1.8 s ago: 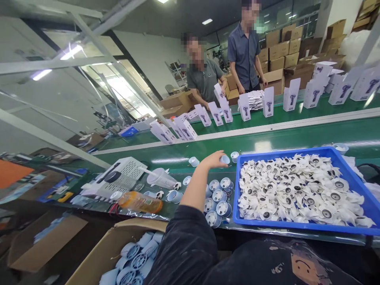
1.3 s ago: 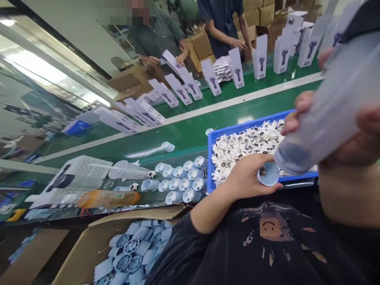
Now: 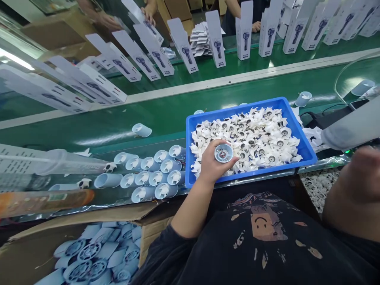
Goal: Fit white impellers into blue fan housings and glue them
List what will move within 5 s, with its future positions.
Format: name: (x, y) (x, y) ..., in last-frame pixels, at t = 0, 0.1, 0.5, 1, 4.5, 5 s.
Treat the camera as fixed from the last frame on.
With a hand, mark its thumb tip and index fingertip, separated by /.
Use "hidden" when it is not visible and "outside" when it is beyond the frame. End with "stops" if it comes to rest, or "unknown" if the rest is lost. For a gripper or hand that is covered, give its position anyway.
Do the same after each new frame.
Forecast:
light blue fan housing: (223, 154) (224, 154) (225, 155) (227, 162) hidden hidden
left hand: (237, 158)/(225, 145) (238, 158)/(227, 145) (239, 159)/(229, 145) (236, 169)/(228, 151) unknown

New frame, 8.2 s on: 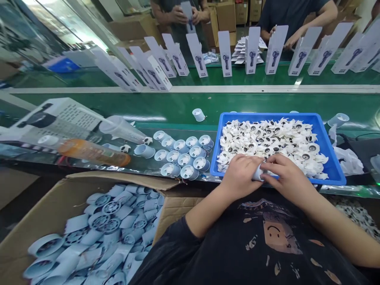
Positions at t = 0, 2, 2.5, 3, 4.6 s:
translucent glue bottle with green lid: (376, 165) (376, 165) (376, 165) outside hidden
light blue fan housing: hidden hidden hidden (196, 186) (236, 152)
right hand: (264, 171)/(259, 168) (301, 163)/(297, 160) outside outside (283, 167)/(281, 163)

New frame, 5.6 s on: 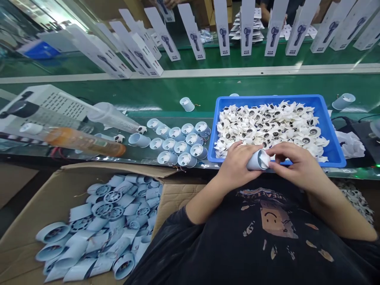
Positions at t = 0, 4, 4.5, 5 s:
light blue fan housing: hidden (290, 159) (309, 166) (274, 155)
left hand: (263, 168)/(264, 149) (300, 176)/(306, 149) (325, 177)/(314, 159) (279, 165)/(279, 139)

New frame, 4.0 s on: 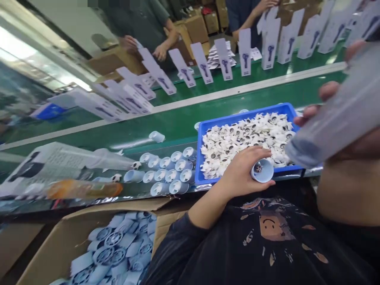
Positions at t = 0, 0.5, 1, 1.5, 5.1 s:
translucent glue bottle with green lid: (340, 109) (335, 106) (338, 115) (341, 123) (341, 123)
light blue fan housing: (262, 170) (281, 174) (253, 167) (214, 161) hidden
left hand: (275, 185)/(273, 159) (296, 182)/(283, 166) (260, 176)/(254, 152) (227, 163)/(218, 153) unknown

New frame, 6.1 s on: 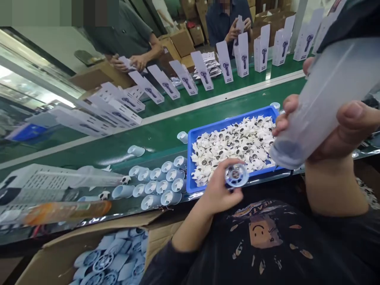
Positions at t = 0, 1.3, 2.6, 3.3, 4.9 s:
translucent glue bottle with green lid: (328, 99) (299, 134) (299, 134) hidden hidden
light blue fan housing: (236, 176) (214, 167) (221, 176) (235, 180) (162, 156)
white impeller: hidden hidden (258, 154) (225, 181) hidden
left hand: (239, 188)/(236, 164) (223, 168)/(210, 159) (224, 186)/(214, 165) (231, 187)/(226, 171) unknown

